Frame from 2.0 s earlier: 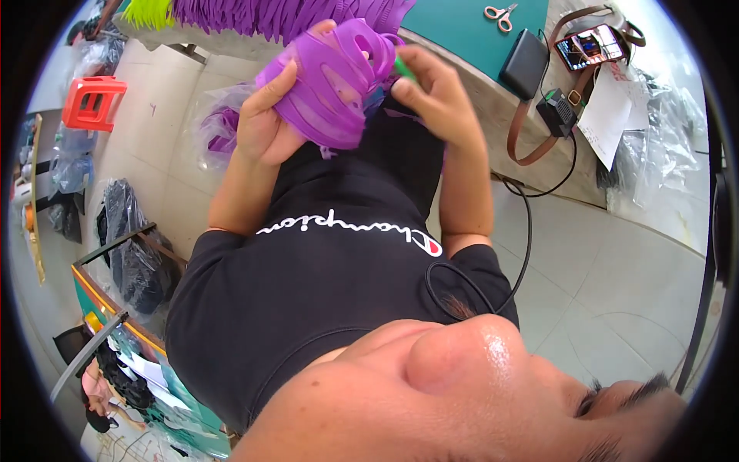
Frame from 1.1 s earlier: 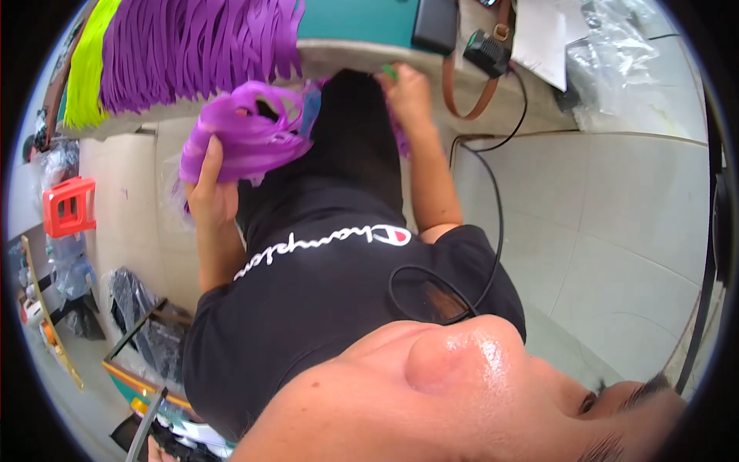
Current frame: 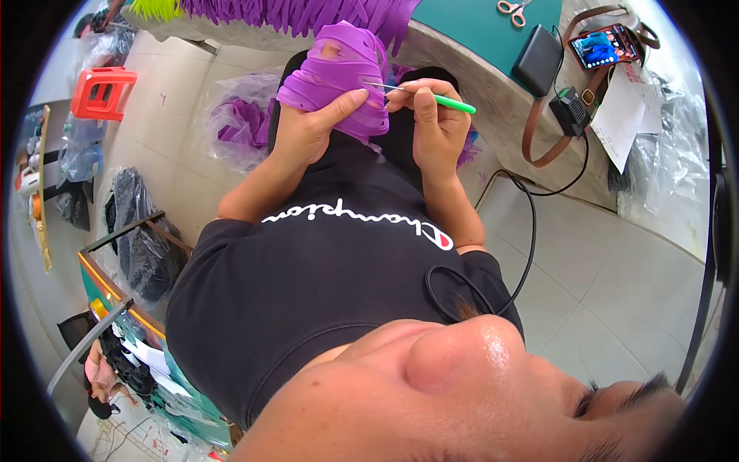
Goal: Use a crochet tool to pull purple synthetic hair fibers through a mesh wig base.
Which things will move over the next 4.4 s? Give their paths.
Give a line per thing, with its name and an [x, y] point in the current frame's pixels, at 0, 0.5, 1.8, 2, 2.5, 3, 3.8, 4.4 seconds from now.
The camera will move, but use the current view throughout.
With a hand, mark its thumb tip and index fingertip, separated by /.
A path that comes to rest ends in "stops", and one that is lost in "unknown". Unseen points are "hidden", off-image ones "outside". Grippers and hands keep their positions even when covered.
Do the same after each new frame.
green-handled crochet tool: [445, 102] [447, 106] [433, 112] [427, 116] [426, 127] [437, 124] [423, 130] [436, 108]
left hand: [358, 91]/[356, 61] [361, 95]/[356, 65] [371, 106]/[349, 45] [370, 101]/[345, 39] [362, 89]/[333, 31] [363, 94]/[331, 27] [361, 98]/[335, 30] [363, 105]/[348, 36]
right hand: [426, 93]/[408, 86] [427, 98]/[410, 88] [396, 93]/[420, 104] [386, 96]/[415, 110] [403, 109]/[410, 100] [403, 111]/[402, 102] [386, 109]/[391, 105] [390, 89]/[415, 96]

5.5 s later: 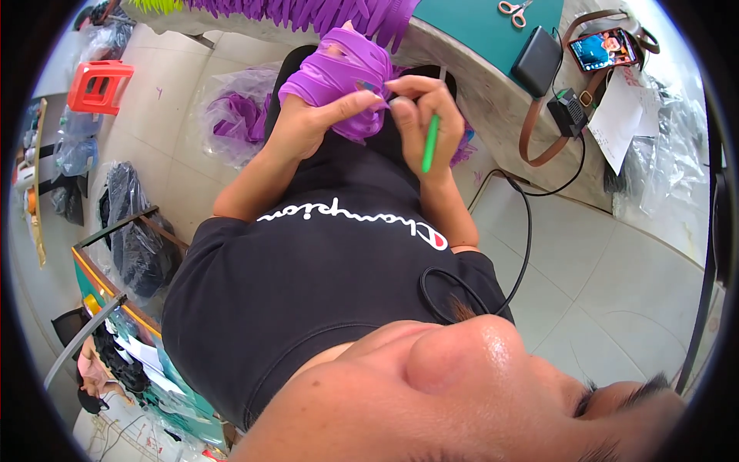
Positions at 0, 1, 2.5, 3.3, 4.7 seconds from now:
bundle of purple strips: [341, 79] [209, 73] [311, 68] [251, 84] [302, 79]
green-handled crochet tool: [431, 139] [559, 167] hidden hidden [432, 42]
left hand: [370, 100]/[360, 49] [147, 58]/[161, 34] [315, 10]/[334, 4] [322, 27]/[331, 20] [339, 82]/[337, 56]
right hand: [394, 99]/[425, 118] [562, 119]/[563, 138] [465, 0]/outside [379, 3]/[377, 7] [381, 36]/[383, 42]

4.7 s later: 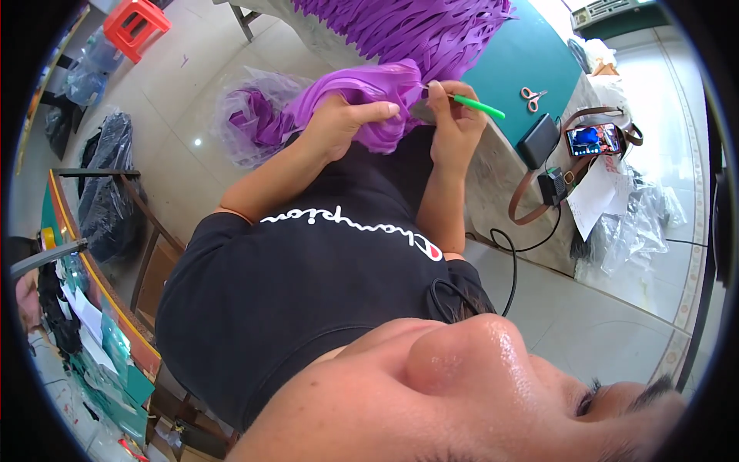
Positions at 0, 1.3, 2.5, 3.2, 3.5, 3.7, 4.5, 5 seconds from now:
bundle of purple strips: [364, 95] [297, 46] [367, 96] [365, 91] [361, 95] [365, 93] [371, 96] [354, 73]
green-handled crochet tool: [471, 104] [518, 190] [464, 116] [451, 127] [480, 122] [448, 135] [461, 137] [543, 224]
left hand: [395, 109]/[397, 88] [326, 37]/[336, 30] [401, 106]/[405, 83] [401, 111]/[402, 88] [404, 108]/[405, 83] [408, 113]/[409, 91] [404, 113]/[408, 87] [319, 33]/[320, 10]
right hand: [436, 86]/[435, 91] [517, 169]/[524, 183] [438, 104]/[429, 100] [420, 102]/[424, 105] [458, 101]/[443, 103] [426, 103]/[435, 113] [436, 97]/[454, 117] [560, 197]/[555, 212]

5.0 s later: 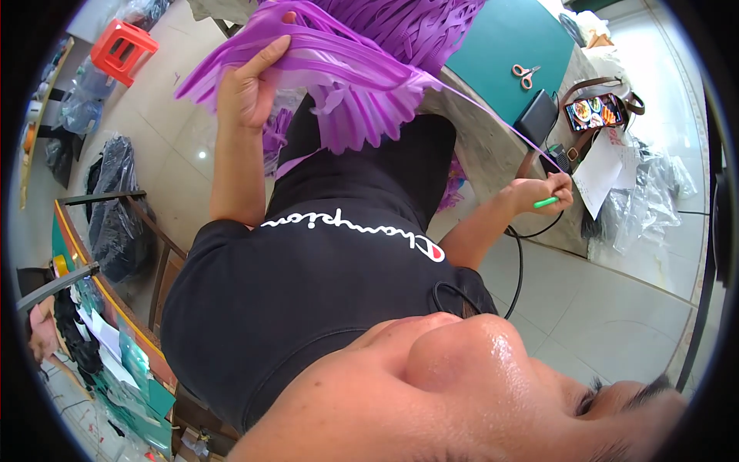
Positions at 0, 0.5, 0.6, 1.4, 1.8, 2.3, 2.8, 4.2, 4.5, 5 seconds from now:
bundle of purple strips: [323, 69] [337, 79] [347, 90] [353, 82] [369, 107] [365, 111] [365, 110] [381, 117] [386, 123] [385, 125]
green-handled crochet tool: [546, 202] [482, 159] [445, 161] [415, 134] [431, 110] [435, 114] [429, 124] [431, 138] [541, 97] [522, 65]
small pink-handled scissors: [525, 74] [525, 74] [525, 74] [525, 74] [525, 74] [525, 74] [525, 74] [525, 74] [525, 74] [497, 81]
left hand: [280, 36]/[280, 14] [325, 75]/[349, 47] [336, 83]/[363, 65] [302, 26]/[355, 39] [363, 73]/[374, 72] [375, 88]/[384, 87] [372, 88]/[382, 81] [383, 101]/[392, 100] [380, 97]/[390, 98] [377, 92]/[388, 101]
right hand: [561, 173]/[558, 189] [459, 128]/[469, 131] [405, 129]/[439, 138] [375, 93]/[409, 107] [391, 68]/[424, 85] [396, 81]/[421, 97] [395, 84]/[420, 101] [408, 98]/[429, 120] [542, 68]/[553, 74] [519, 69]/[520, 65]

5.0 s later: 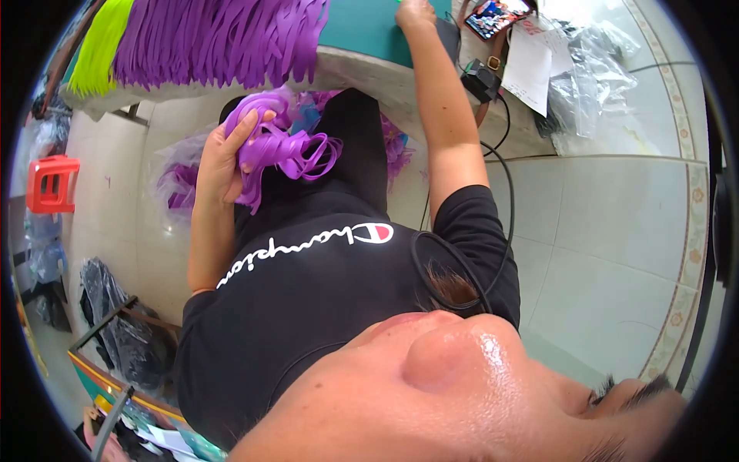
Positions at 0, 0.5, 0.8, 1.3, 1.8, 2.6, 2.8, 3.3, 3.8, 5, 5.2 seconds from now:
bundle of purple strips: [275, 141] [258, 156] [265, 153] [265, 156] [271, 155] [272, 144] [246, 138] [261, 124] [260, 126] [276, 126] [294, 115]
green-handled crochet tool: [401, 2] [361, 96] [346, 113] [339, 113] [334, 116] [336, 75] [402, 37] [389, 14] [333, 89] [350, 123] [377, 97]
small pink-handled scissors: [368, 34] [313, 84] [302, 96] [295, 99] [290, 104] [313, 95] [391, 43] [379, 26] stops
left hand: [250, 117]/[267, 117] [252, 118]/[269, 121] [257, 115]/[273, 115] [256, 121]/[269, 116] [256, 123]/[272, 114] [243, 114]/[246, 108] [208, 114]/[215, 101] [218, 114]/[237, 99] [205, 105]/[209, 83] [234, 106]/[261, 98] [235, 113]/[252, 98]
right hand: [399, 8]/[399, 4] [339, 73]/[322, 52] [334, 80]/[299, 68] [328, 75]/[287, 69] [323, 85]/[280, 75] [295, 95]/[294, 89] [374, 48]/[379, 40] [374, 23]/[394, 19] [303, 114]/[307, 107] [300, 108]/[340, 115] [376, 70]/[354, 87]

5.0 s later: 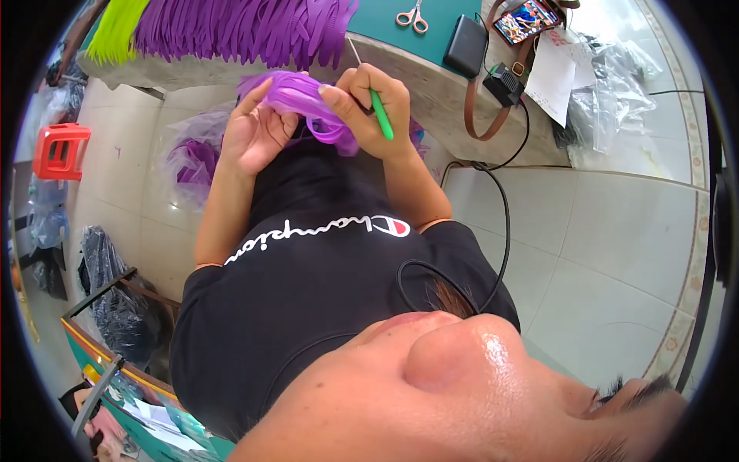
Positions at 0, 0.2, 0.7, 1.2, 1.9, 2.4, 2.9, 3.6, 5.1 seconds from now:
bundle of purple strips: [303, 104] [323, 95] [273, 109] [282, 105] [261, 113] [270, 106] [276, 115] [277, 115] [291, 101]
green-handled crochet tool: [379, 110] [408, 89] [379, 84] [382, 83] [353, 110] [359, 115] [374, 125] [370, 116] [369, 109]
left hand: [262, 79]/[290, 74] [262, 86]/[281, 73] [303, 111]/[305, 85] [309, 116]/[311, 89] [301, 108]/[299, 85] [298, 108]/[298, 90] [294, 104]/[294, 88] [294, 109]/[297, 92] [295, 107]/[282, 98]
right hand: [330, 89]/[370, 101] [412, 62]/[386, 75] [344, 87]/[339, 83] [350, 75]/[353, 71] [304, 97]/[334, 98] [310, 94]/[344, 98] [328, 109]/[328, 104] [319, 103]/[321, 102] [311, 87]/[345, 93]

